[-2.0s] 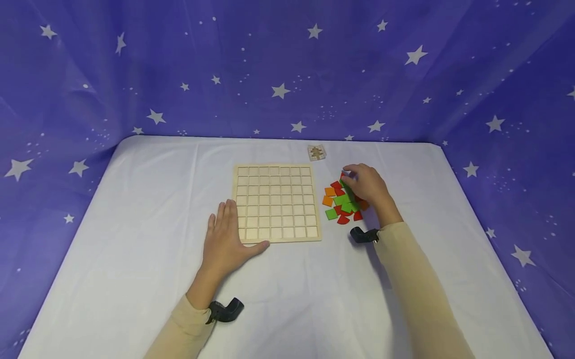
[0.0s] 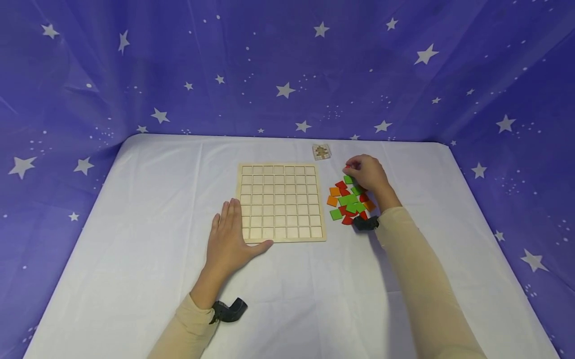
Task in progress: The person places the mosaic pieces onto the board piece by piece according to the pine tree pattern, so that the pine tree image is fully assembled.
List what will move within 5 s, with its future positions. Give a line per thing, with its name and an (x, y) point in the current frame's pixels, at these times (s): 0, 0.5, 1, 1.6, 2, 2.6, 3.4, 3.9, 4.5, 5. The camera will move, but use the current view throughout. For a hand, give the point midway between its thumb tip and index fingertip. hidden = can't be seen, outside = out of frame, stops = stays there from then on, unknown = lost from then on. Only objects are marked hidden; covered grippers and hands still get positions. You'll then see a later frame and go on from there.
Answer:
red triangle tile: (349, 165) (348, 166) (349, 167) (336, 162) (308, 160) (282, 166) (279, 169) stops
right hand: (345, 168) (343, 169) (344, 169) (329, 164) (301, 163) (275, 171) stops

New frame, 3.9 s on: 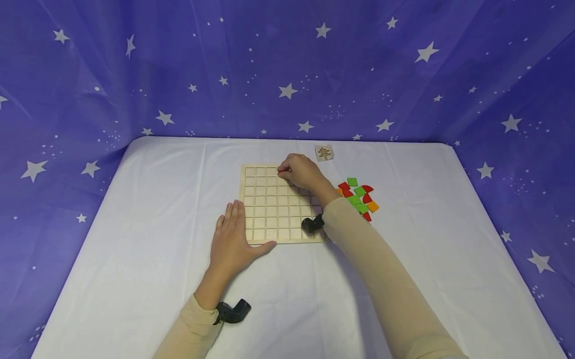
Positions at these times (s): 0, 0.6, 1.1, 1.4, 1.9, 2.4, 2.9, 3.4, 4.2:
right hand: (276, 174) (278, 173) (279, 174) (280, 173) (297, 174) (346, 180) (367, 188) stops

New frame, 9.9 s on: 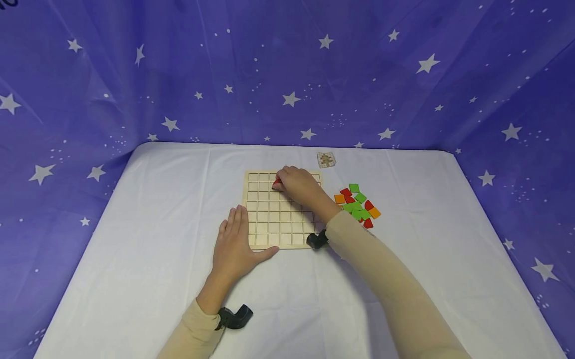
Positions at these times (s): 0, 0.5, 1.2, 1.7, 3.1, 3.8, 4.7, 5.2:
right hand: (274, 185) (275, 186) (272, 189) (273, 190) (314, 190) (361, 194) (356, 185) (354, 184)

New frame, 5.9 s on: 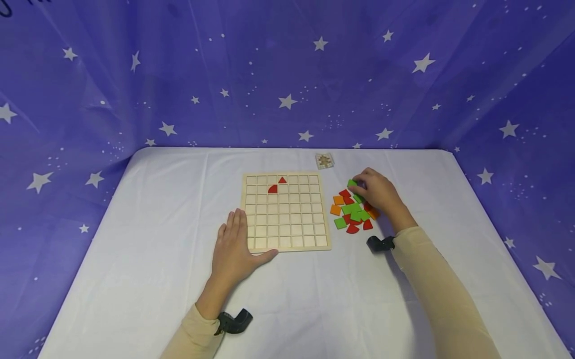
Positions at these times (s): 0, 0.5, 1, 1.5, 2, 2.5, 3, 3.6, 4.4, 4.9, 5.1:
green square tile: (352, 183) (336, 178) (303, 178) (284, 183) (283, 186) stops
right hand: (351, 185) (333, 180) (300, 179) (282, 186) (280, 189) (280, 190) (279, 191) (281, 192) (329, 186) (358, 188) (361, 191)

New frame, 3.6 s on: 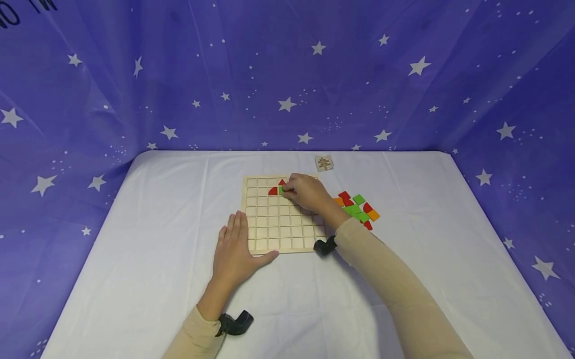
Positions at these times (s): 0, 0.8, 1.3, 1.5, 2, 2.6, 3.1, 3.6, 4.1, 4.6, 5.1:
right hand: (281, 193) (328, 187) (357, 189) (360, 192) (373, 200) stops

